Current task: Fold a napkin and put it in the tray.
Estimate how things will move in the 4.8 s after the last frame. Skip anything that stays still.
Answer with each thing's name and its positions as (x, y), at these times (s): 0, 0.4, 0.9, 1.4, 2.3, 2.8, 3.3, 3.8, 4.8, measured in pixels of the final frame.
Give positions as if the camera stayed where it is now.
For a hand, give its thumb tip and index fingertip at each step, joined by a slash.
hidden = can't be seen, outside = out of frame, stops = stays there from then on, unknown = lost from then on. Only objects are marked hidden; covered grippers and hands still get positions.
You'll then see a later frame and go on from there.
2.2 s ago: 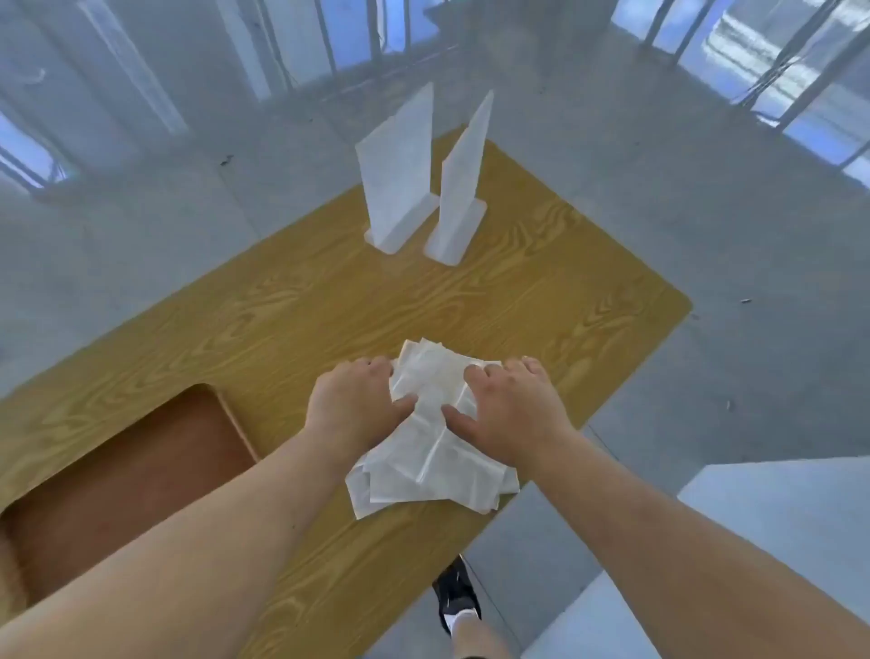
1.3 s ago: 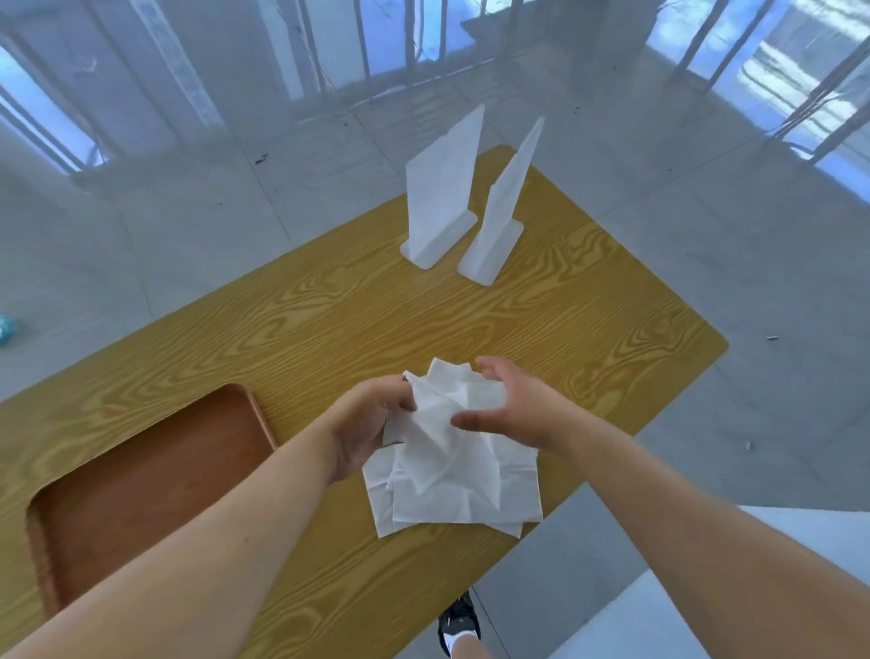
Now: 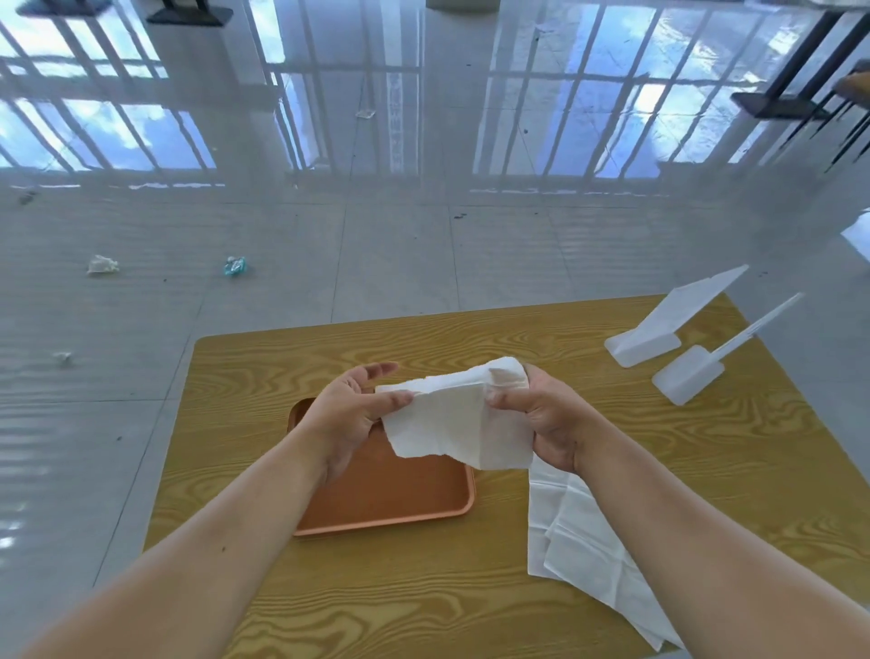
white paper napkin: (457, 414) (454, 424) (460, 386) (416, 384) (394, 399) (398, 399) (395, 393) (398, 377) (379, 430)
left hand: (413, 399)/(397, 369) (400, 399)/(400, 367) (410, 351)/(411, 354) (404, 333)/(402, 334) (381, 398)/(359, 367) (380, 402)/(379, 371) (380, 383)/(372, 377) (378, 358)/(386, 366) (356, 428)/(346, 438)
right hand: (484, 402)/(487, 375) (497, 392)/(490, 349) (502, 401)/(510, 365) (435, 397)/(424, 405) (406, 412)/(436, 349) (423, 397)/(420, 357) (416, 378)/(413, 380) (414, 366)/(403, 370) (405, 430)/(405, 430)

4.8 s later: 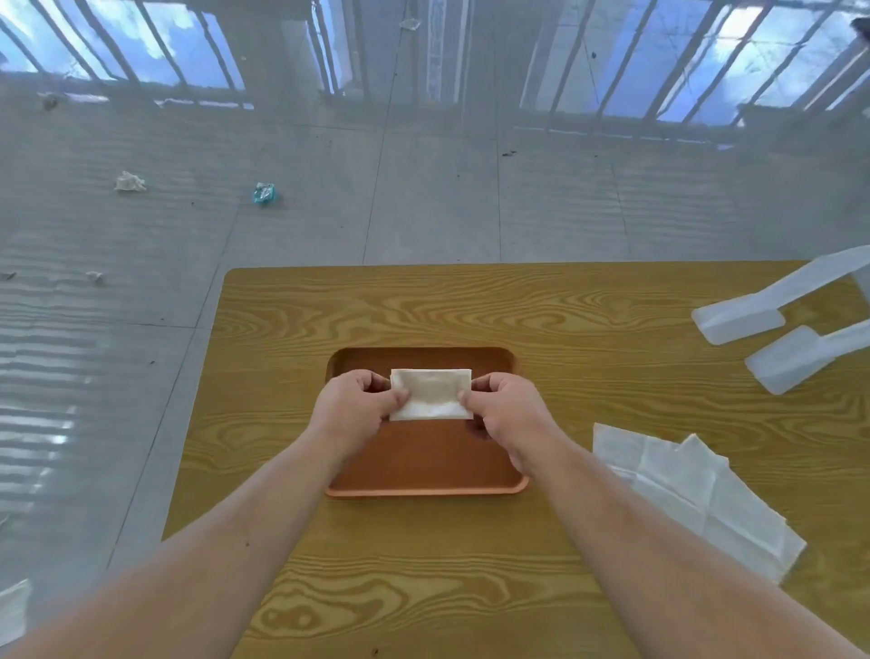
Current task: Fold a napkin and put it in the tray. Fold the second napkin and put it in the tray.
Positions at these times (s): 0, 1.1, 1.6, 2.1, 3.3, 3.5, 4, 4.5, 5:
white paper napkin: (431, 394) (434, 405) (431, 415) stops
white paper napkin: (707, 505) (707, 505) (824, 551) (859, 570) (581, 425) (676, 441) (732, 392) (705, 400) (702, 388)
left hand: (406, 390)/(394, 400) (468, 430)/(463, 404) (654, 487)/(626, 493) (695, 493)/(680, 495) (460, 327)/(493, 359) (514, 355)/(526, 344) (562, 347)/(513, 273) (538, 342)/(542, 316) (519, 321)/(523, 322)
right hand: (463, 398)/(463, 398) (501, 449)/(495, 407) (733, 560)/(733, 521) (742, 570)/(735, 537) (597, 396)/(560, 351) (642, 399)/(595, 368) (672, 359)/(680, 309) (638, 373)/(629, 340) (656, 359)/(650, 358)

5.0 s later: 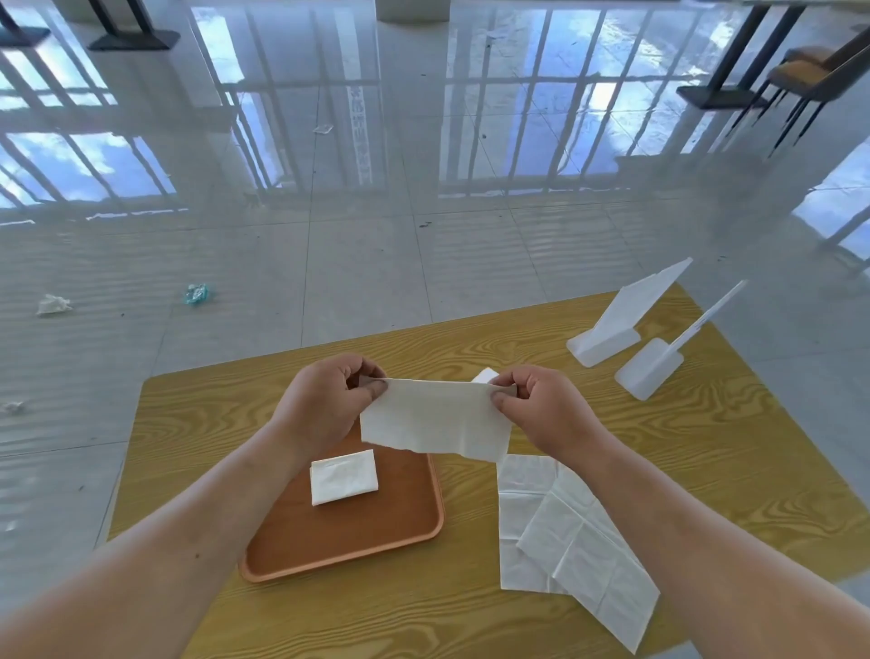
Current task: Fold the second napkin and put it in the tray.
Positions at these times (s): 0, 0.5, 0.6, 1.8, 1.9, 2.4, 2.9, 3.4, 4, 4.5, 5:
white paper napkin: (435, 416) (448, 405) (447, 407) (415, 413) (423, 419) (415, 401) (389, 397) (345, 453) (343, 471) (355, 464) (347, 477)
white paper napkin: (591, 554) (591, 554) (591, 554) (591, 554) (591, 554) (591, 554) (591, 554) (591, 554) (591, 554) (591, 554) (586, 525)
left hand: (382, 383)/(382, 384) (394, 365)/(358, 360) (401, 380)/(375, 411) (397, 393)/(392, 387) (402, 394)/(396, 389) (397, 386)/(406, 393) (358, 371)/(381, 381) (326, 450)/(318, 452) (335, 502)/(338, 464) (381, 473)/(378, 442) (562, 497)/(546, 474)
right hand: (494, 394)/(486, 393) (477, 398)/(481, 400) (473, 392)/(462, 382) (437, 397)/(438, 398) (439, 388)/(443, 392) (432, 382)/(421, 383) (436, 373)/(408, 381) (373, 447)/(373, 443) (361, 501)/(348, 464) (403, 487)/(390, 438) (597, 537)/(603, 483)

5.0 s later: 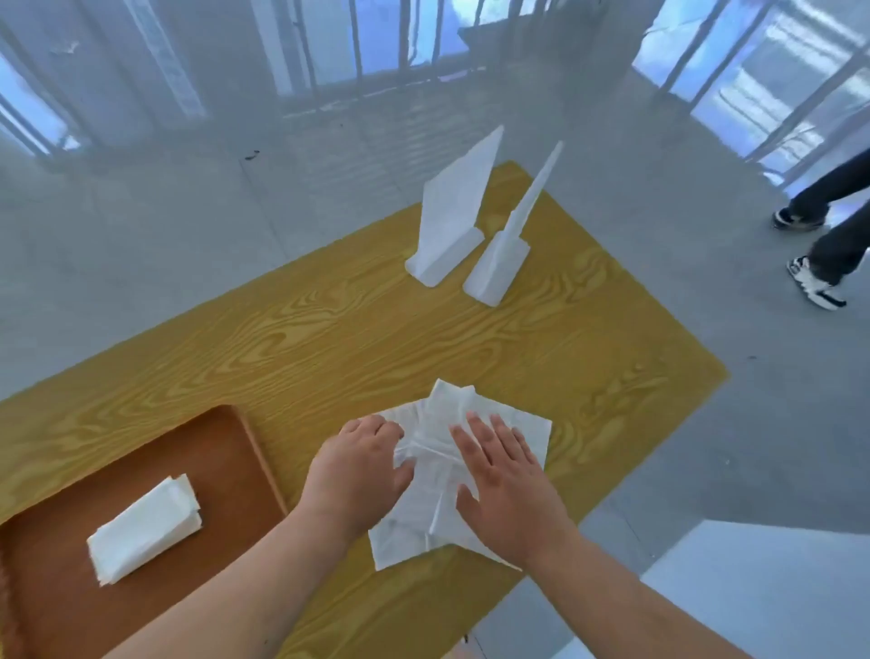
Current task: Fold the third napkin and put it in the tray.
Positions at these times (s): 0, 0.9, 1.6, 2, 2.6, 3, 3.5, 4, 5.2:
white paper napkin: (449, 469) (509, 476) outside outside outside outside outside outside outside
left hand: (413, 454)/(398, 429) (464, 447)/(469, 442) (71, 476)/(99, 455) (8, 484)/outside (22, 465)/(20, 469) (11, 428)/outside (54, 469)/(48, 426) (30, 464)/(40, 418) (29, 464)/(66, 444)
right hand: (458, 481)/(456, 420) (513, 460)/(526, 435) (216, 427)/(244, 369) (196, 416)/(210, 346) (238, 422)/(236, 427) (138, 462)/(152, 444) (108, 470)/(112, 461) (121, 456)/(141, 388) (95, 421)/(111, 419)

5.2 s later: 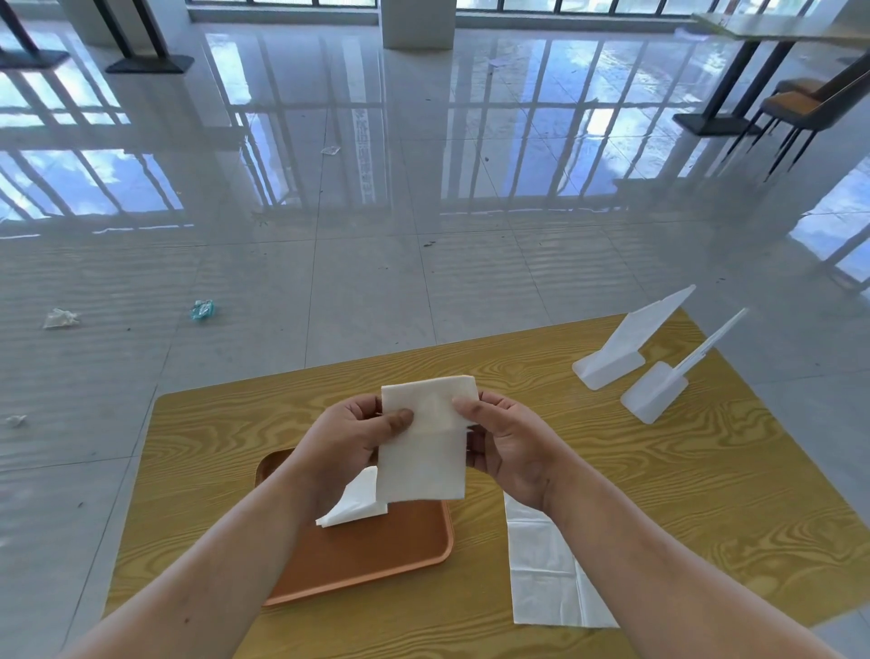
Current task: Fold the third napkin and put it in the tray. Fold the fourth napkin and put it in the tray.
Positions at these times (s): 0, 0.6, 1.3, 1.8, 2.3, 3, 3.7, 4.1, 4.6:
white paper napkin: (426, 438) (427, 418) (380, 440) (352, 490) stops
white paper napkin: (555, 563) (555, 563) (555, 563) (555, 563) (555, 563) (555, 563) (594, 557) (588, 555) (589, 514)
left hand: (418, 417)/(417, 413) (396, 418)/(412, 413) (357, 442)/(351, 444) (330, 493)/(318, 506) (349, 536)/(348, 495) (505, 517)/(504, 480) (582, 552)/(566, 523) (561, 515)/(538, 501) (593, 498)/(577, 486)
right hand: (450, 405)/(439, 407) (454, 412)/(438, 404) (406, 442)/(405, 440) (379, 477)/(384, 474) (383, 527)/(364, 494) (547, 544)/(536, 509) (629, 582)/(620, 534) (623, 593)/(604, 562) (621, 531)/(628, 537)

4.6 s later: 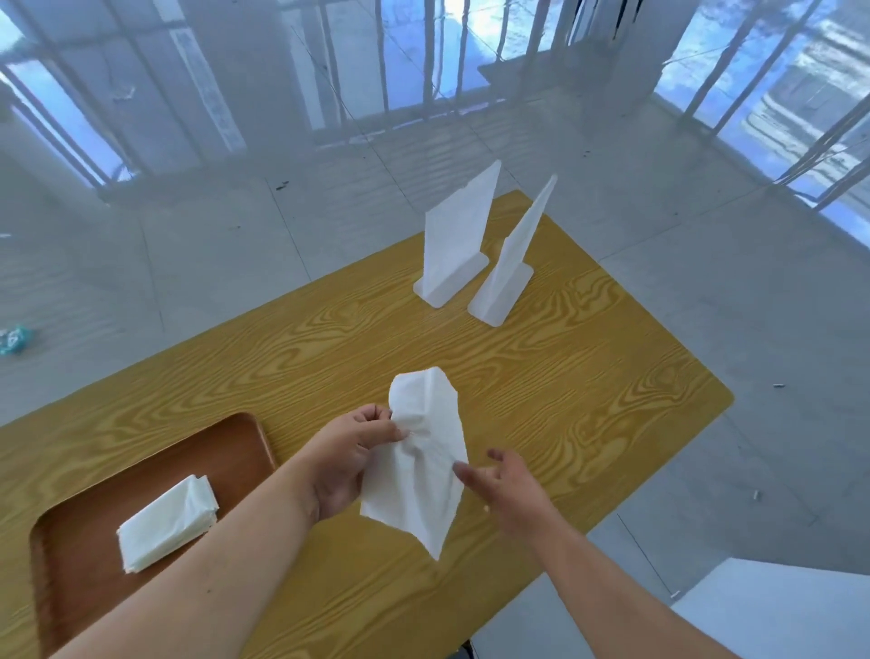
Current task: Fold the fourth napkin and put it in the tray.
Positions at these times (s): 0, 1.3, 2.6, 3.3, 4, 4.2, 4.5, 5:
white paper napkin: (416, 455) (263, 418) (223, 439) (223, 432) (209, 439) (202, 440) (203, 448) (194, 455)
left hand: (408, 441)/(383, 436) (166, 452)/(216, 429) (129, 423)/(134, 399) (98, 404)/(123, 413) (177, 444)/(163, 396) (178, 444)/(170, 405) (169, 440)/(161, 439) (158, 439)/(184, 424)
right hand: (452, 460)/(478, 455) (265, 377)/(242, 364) (317, 412)/(273, 416) (219, 443)/(243, 358) (213, 420)/(219, 340) (217, 418)/(201, 361) (227, 407)/(208, 409) (206, 393)/(205, 394)

